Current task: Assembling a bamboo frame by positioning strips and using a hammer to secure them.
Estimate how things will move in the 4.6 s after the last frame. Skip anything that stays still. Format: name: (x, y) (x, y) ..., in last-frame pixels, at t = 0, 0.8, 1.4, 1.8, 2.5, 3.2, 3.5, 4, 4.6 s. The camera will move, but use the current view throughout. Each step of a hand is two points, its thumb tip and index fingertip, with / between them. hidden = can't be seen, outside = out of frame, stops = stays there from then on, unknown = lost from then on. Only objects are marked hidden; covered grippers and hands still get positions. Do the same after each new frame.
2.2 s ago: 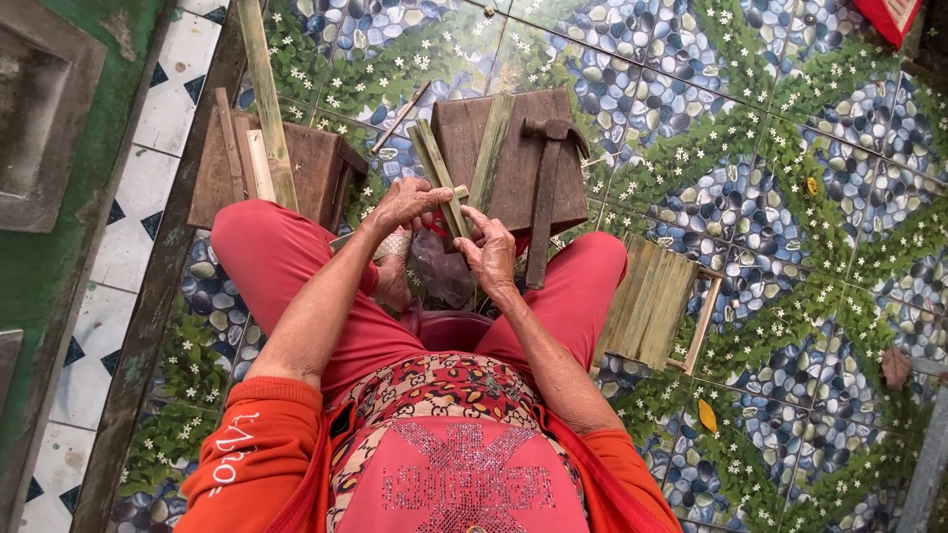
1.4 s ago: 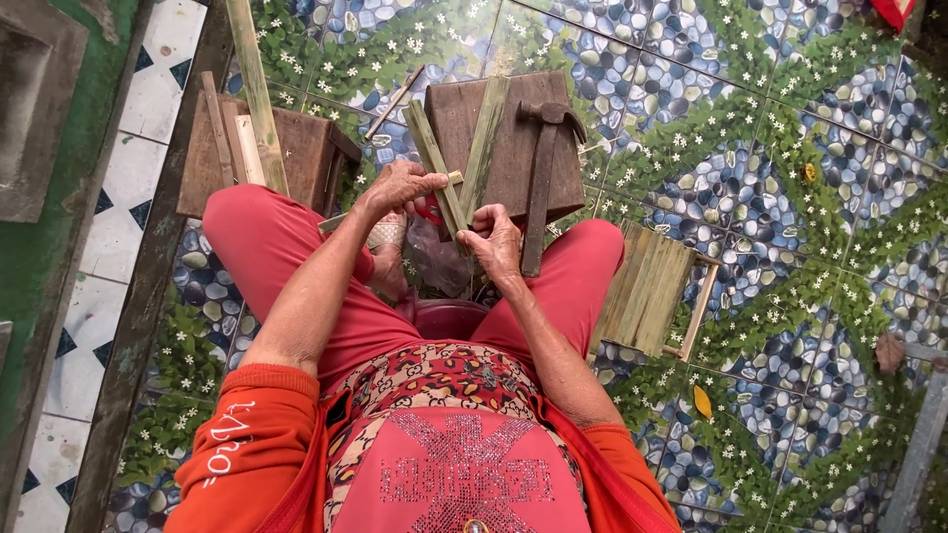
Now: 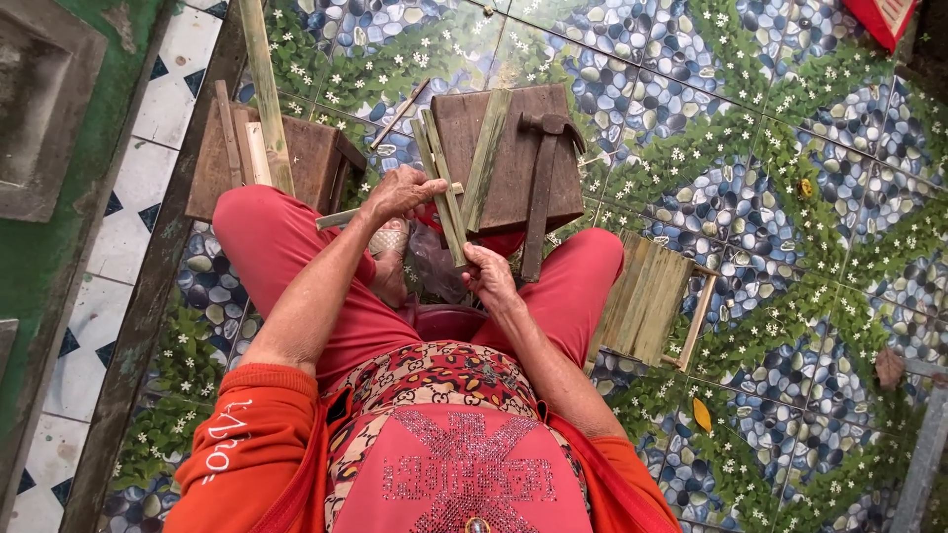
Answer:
right hand: (465, 244)/(464, 247) (457, 246)/(456, 250) (456, 243)/(454, 245) (458, 242)/(454, 244) (456, 244)/(451, 245) (454, 243)/(451, 246) (452, 243)/(449, 247) (453, 242)/(448, 248) (453, 227)/(448, 234)

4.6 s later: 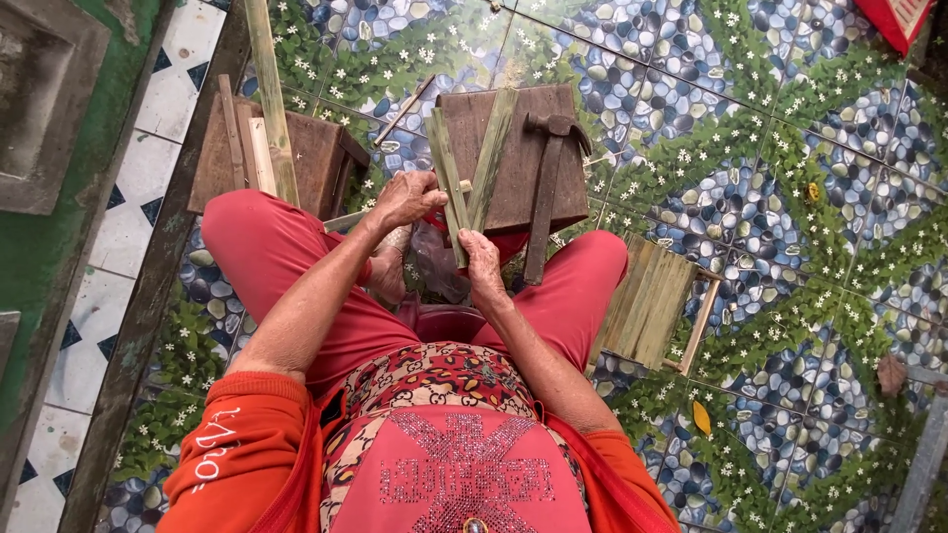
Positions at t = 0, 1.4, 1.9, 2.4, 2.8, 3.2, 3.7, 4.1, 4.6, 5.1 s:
bamboo strip assembly with crosspiece: (449, 188) (452, 166) (444, 166) (444, 169) (442, 177) (440, 181) (440, 184) (435, 185) (443, 180) (447, 178)
left hand: (450, 199)/(436, 203) (461, 197)/(445, 184) (457, 195)/(450, 204) (447, 184)/(440, 202) (446, 189)/(438, 200) (446, 188)/(425, 211) (444, 184)/(421, 210) (441, 186)/(420, 212) (460, 195)/(436, 202) (461, 188)/(432, 198)
right hand: (458, 228)/(454, 235) (482, 229)/(474, 232) (481, 232)/(479, 230) (475, 233)/(474, 231) (462, 241)/(459, 236) (456, 243)/(454, 239) (450, 240)/(448, 232) (448, 241)/(443, 231) (460, 227)/(457, 219) (453, 215)/(453, 214)

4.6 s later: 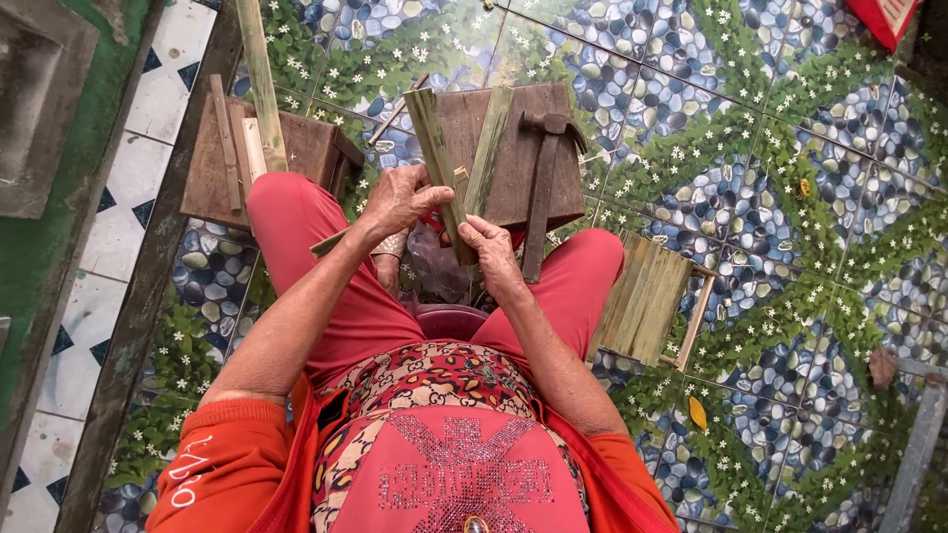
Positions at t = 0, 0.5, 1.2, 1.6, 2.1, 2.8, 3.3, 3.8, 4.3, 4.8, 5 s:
bamboo strip assembly with crosspiece: (441, 178) (445, 176) (446, 192) (445, 192) (448, 191) (447, 192) (450, 191) (445, 193) stops
claw hammer: (542, 182) (542, 182) (542, 182) (542, 182) (542, 182) (542, 182) (558, 166) (502, 233) (478, 232) stops
right hand: (458, 225)/(455, 217) (451, 213)/(450, 211) (453, 224)/(448, 224) (452, 224)/(447, 223) (458, 239)/(459, 239) (526, 234)/(553, 215) (530, 230)/(552, 216) (486, 272)/(496, 262) (474, 275)/(485, 259) stops

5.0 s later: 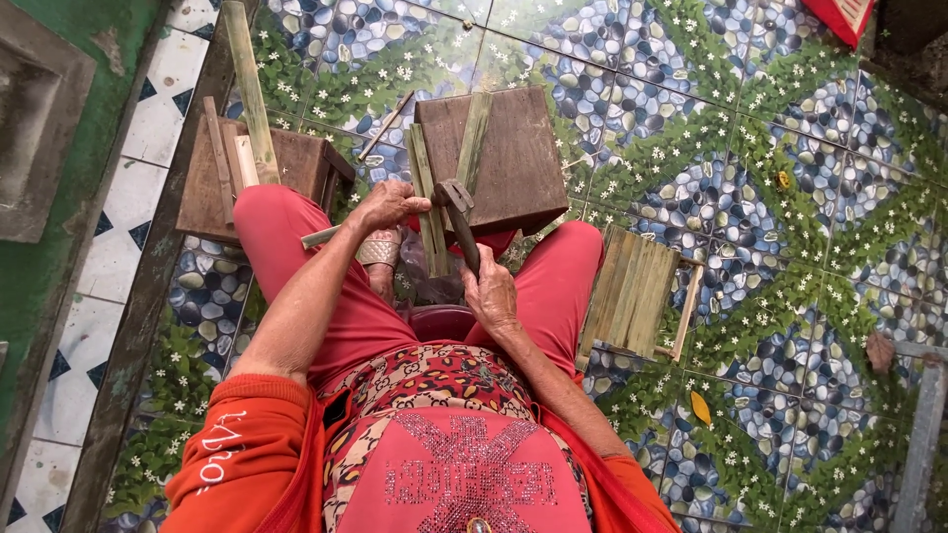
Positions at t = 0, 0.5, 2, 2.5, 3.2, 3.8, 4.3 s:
bamboo strip assembly with crosspiece: (427, 200) (429, 201) (426, 200) (426, 201) (424, 200) (413, 176) (393, 206)
claw hammer: (462, 228) (466, 229) (466, 224) (461, 227) (461, 224) (516, 224) (531, 225)
left hand: (427, 197)/(410, 206) (428, 202)/(410, 211) (429, 204)/(413, 215) (425, 202)/(410, 213) (425, 203)/(411, 214) (411, 166)/(401, 189) (394, 176)/(413, 222)
right hand: (462, 268)/(471, 252) (467, 270)/(475, 250) (466, 268)/(474, 249) (464, 269)/(470, 249) (465, 266)/(472, 247) (505, 219)/(500, 229) (511, 231)/(519, 241)

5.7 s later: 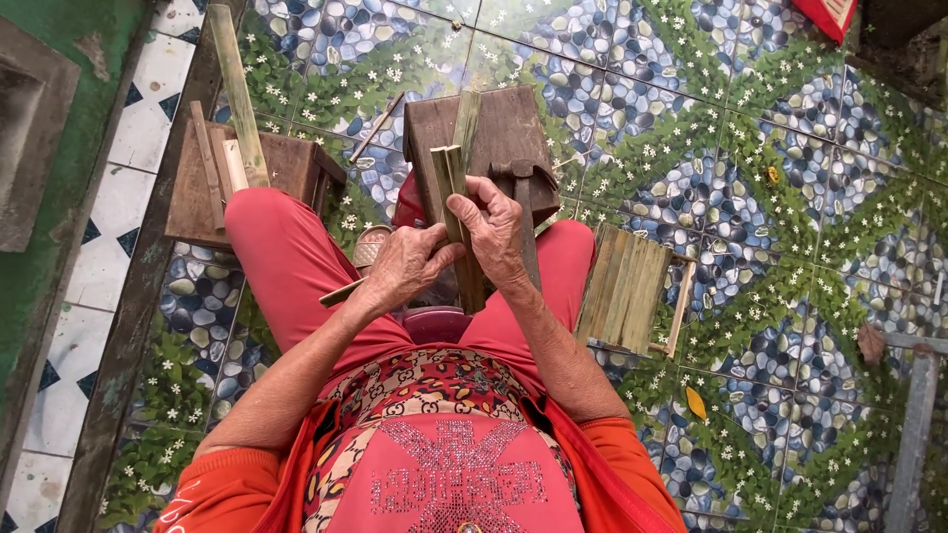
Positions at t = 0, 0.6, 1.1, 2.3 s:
bamboo strip assembly with crosspiece: (461, 232) (454, 261) (454, 268) (453, 274)
left hand: (463, 248)/(448, 250) (461, 230)/(454, 224) (465, 234)/(458, 237) (460, 241)/(448, 245)
right hand: (451, 193)/(453, 189) (442, 202)/(449, 202) (451, 202)/(458, 206) (449, 211)/(472, 220)

